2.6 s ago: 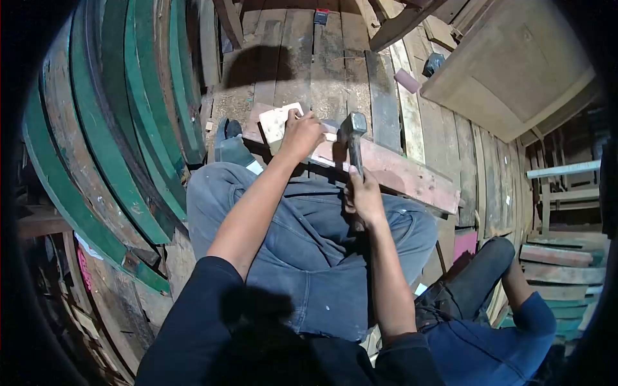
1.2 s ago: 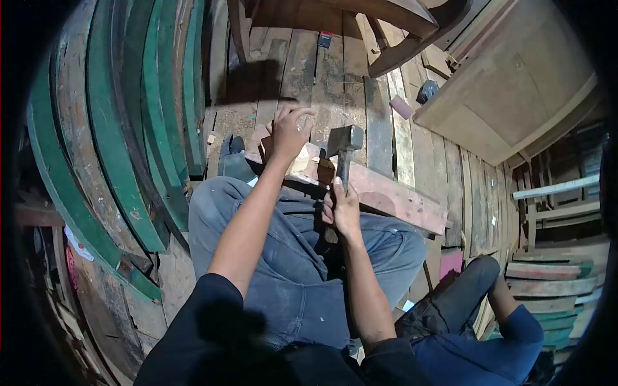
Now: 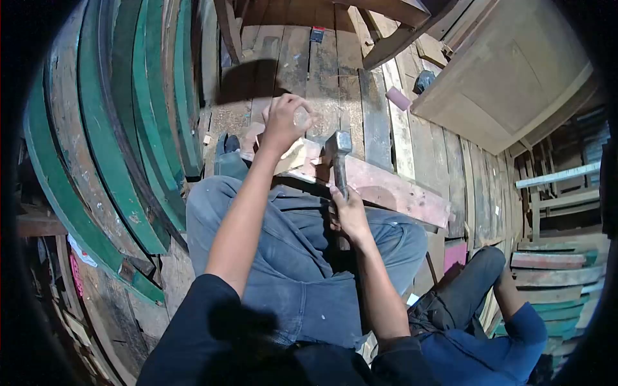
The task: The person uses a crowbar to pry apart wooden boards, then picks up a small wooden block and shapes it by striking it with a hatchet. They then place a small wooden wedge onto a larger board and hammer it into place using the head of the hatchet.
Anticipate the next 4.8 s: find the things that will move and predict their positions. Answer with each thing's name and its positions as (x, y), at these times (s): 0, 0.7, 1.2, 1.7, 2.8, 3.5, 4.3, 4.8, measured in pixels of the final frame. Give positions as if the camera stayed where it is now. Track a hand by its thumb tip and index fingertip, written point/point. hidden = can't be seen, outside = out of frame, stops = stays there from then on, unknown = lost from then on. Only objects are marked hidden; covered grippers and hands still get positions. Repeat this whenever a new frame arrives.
hatchet: (340, 176) (508, 214) (337, 179) (500, 226) (529, 248) (323, 190) (563, 293) (424, 183)
small wooden wedge: (318, 160) (326, 157) (315, 162) (324, 159) (330, 158) (325, 161) (319, 166) (319, 166)
left hand: (312, 126)/(309, 118) (316, 161)/(319, 150) (307, 140)/(310, 128) (313, 160)/(315, 151) (319, 160)/(322, 151) (308, 115)/(302, 106) (328, 152)/(331, 142) (314, 143)/(326, 116)
right hand: (334, 187)/(334, 194) (479, 223)/(461, 204) (326, 194)/(329, 202) (461, 226)/(444, 213) (521, 269)/(506, 230) (315, 203)/(317, 209) (560, 302)/(549, 272) (394, 191)/(384, 196)

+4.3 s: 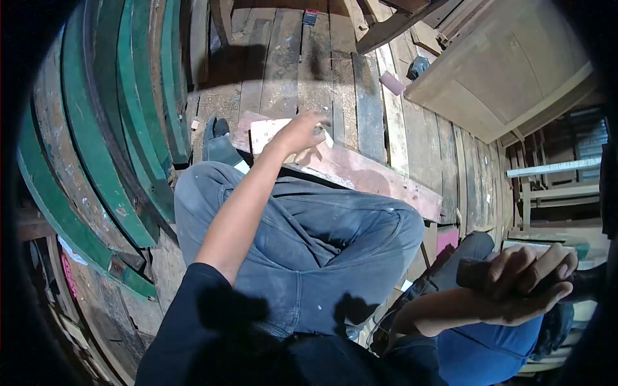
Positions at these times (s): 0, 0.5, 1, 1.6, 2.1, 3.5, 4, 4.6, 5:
hatchet: (565, 283) (428, 168) (362, 178) (374, 178) (382, 178) (347, 160) (404, 162) (417, 162) (363, 163)
long pinkish board: (346, 168) (346, 168) (346, 168) (355, 169) (363, 145) (342, 147) stops
small wooden wedge: (319, 150) (319, 150) (319, 150) hidden hidden hidden (331, 132) (313, 119) (320, 120)
left hand: (322, 135)/(325, 125) (307, 126)/(321, 98) (308, 163)/(328, 137) (322, 176)/(342, 143) (323, 154)/(346, 119) (309, 91)/(313, 80) (317, 131)/(319, 122) (312, 120)/(315, 107) (317, 125)/(319, 115)
right hand: (562, 292)/(551, 261) (397, 175)/(386, 180) (357, 180)/(352, 193) (369, 180)/(362, 184) (376, 179)/(370, 190) (342, 158)/(341, 168) (402, 165)/(397, 169) (392, 156)/(382, 179) (358, 155)/(360, 167)

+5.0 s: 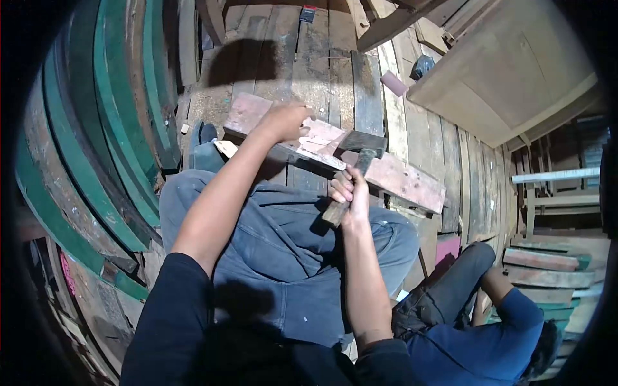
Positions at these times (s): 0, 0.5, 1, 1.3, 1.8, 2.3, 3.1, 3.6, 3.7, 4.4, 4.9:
hatchet: (355, 174) (435, 186) (518, 225) (312, 164) (401, 168) (511, 268) (304, 167) (529, 236) (527, 259) (503, 298) (505, 272)
small wooden wedge: (309, 125) (317, 135) (305, 141) (305, 141) (306, 145) (310, 136) (292, 142) (299, 139) (298, 140) (298, 149) (298, 149)
left hand: (308, 130)/(311, 119) (313, 136)/(312, 128) (305, 98)/(306, 88) (297, 84)/(295, 75) (301, 140)/(307, 135) (305, 137)/(307, 126) (291, 92)/(292, 82) (296, 134)/(300, 132) (296, 137)/(300, 134) (289, 149)/(293, 142) (291, 149)/(297, 144)
right hand: (350, 164)/(351, 178) (413, 177)/(402, 189) (488, 203)/(451, 220) (307, 163)/(306, 181) (374, 168)/(365, 185) (491, 251)/(469, 249) (293, 175)/(297, 190) (533, 228)/(491, 219) (539, 257)/(498, 247) (520, 288)/(481, 284) (514, 257)/(475, 259)

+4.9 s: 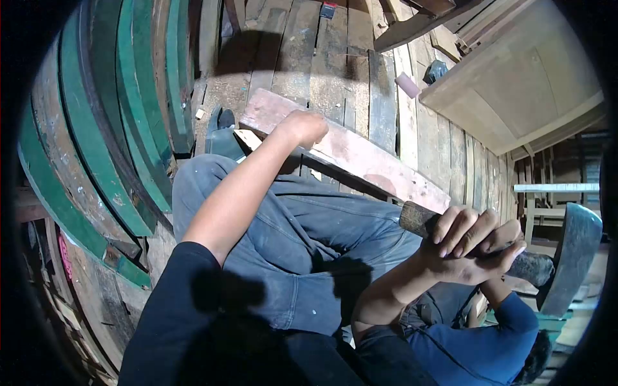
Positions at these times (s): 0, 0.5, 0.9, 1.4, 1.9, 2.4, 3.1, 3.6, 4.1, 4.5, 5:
hatchet: (517, 261) (515, 243) (505, 227) (497, 216) (493, 206) (339, 149) (328, 148) (333, 150) (341, 158) (321, 161) (318, 166)
small wooden wedge: (318, 141) (326, 135) (324, 135) (325, 129) (321, 131) (321, 131) (319, 129) (319, 128) (328, 134) (342, 111) (362, 130)
left hand: (309, 141)/(315, 136) (321, 135)/(325, 124) (319, 132)/(321, 124) (320, 129)/(321, 119) (317, 88)/(317, 77) (300, 57)/(299, 50) (312, 92)/(315, 82) (309, 135)/(322, 115) (318, 131)/(318, 122) (338, 107)/(335, 105) (358, 125)/(355, 125)
right hand: (524, 249)/(492, 248) (522, 235)/(490, 237) (506, 225)/(467, 224) (497, 216)/(454, 212) (473, 193)/(435, 204) (327, 151)/(328, 165) (315, 152)/(317, 163) (326, 145)/(328, 146) (347, 142)/(343, 145) (319, 151)/(320, 153) (365, 133)/(357, 141)

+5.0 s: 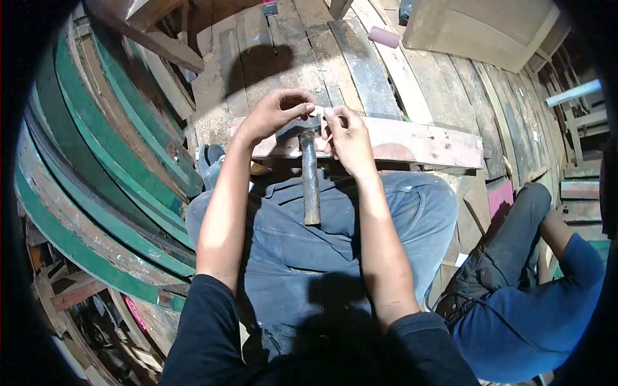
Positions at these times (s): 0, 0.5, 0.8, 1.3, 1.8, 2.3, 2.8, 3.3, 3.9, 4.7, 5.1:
small wooden wedge: (319, 111) (327, 114) (329, 108) (330, 98) (304, 85) (295, 81) (306, 89) (317, 105) (309, 91) (324, 100) (320, 104)
left hand: (315, 108)/(316, 108) (321, 114)/(321, 108) (322, 108)/(325, 100) (320, 96)/(323, 92) (303, 82)/(303, 80) (297, 80)/(299, 70) (305, 86)/(306, 82) (319, 99)/(319, 98) (308, 86)/(309, 85) (319, 97)/(320, 92) (322, 100)/(323, 96)
right hand: (328, 112)/(328, 122) (328, 115)/(328, 121) (336, 109)/(328, 119) (347, 103)/(338, 121) (342, 107)/(332, 103) (326, 127)/(328, 132) (334, 108)/(338, 96) (322, 113)/(325, 106) (319, 119)/(321, 116) (328, 111)/(330, 105) (322, 113)/(326, 110)

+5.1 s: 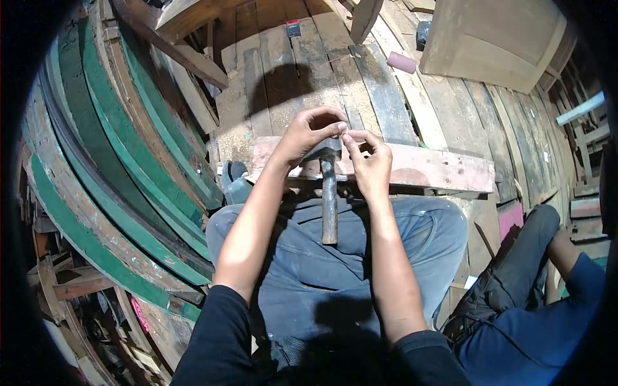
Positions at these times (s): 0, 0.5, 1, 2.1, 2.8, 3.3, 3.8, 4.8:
hatchet: (328, 184) (328, 184) (328, 184) (328, 184) (328, 181) (370, 151) (391, 147) (418, 190)
small pale wooden block: (252, 178) (252, 178) (252, 178) (252, 178) (274, 186) (295, 146) (315, 146) (302, 152)
small wooden wedge: (344, 131) (343, 130) (347, 130) (330, 117) hidden hidden hidden hidden
left hand: (345, 127)/(346, 123) (345, 127)/(337, 132) (348, 128)/(342, 137) (326, 108)/(325, 124) (265, 197)/(278, 172) (280, 148)/(278, 130) (299, 154)/(296, 131) (301, 149)/(295, 132)
right hand: (345, 139)/(348, 136) (345, 139)/(349, 137) (347, 136)/(347, 145) (367, 129)/(378, 125) (321, 178)/(338, 180) (358, 142)/(364, 140) (381, 134)/(391, 135) (397, 181)/(398, 196)

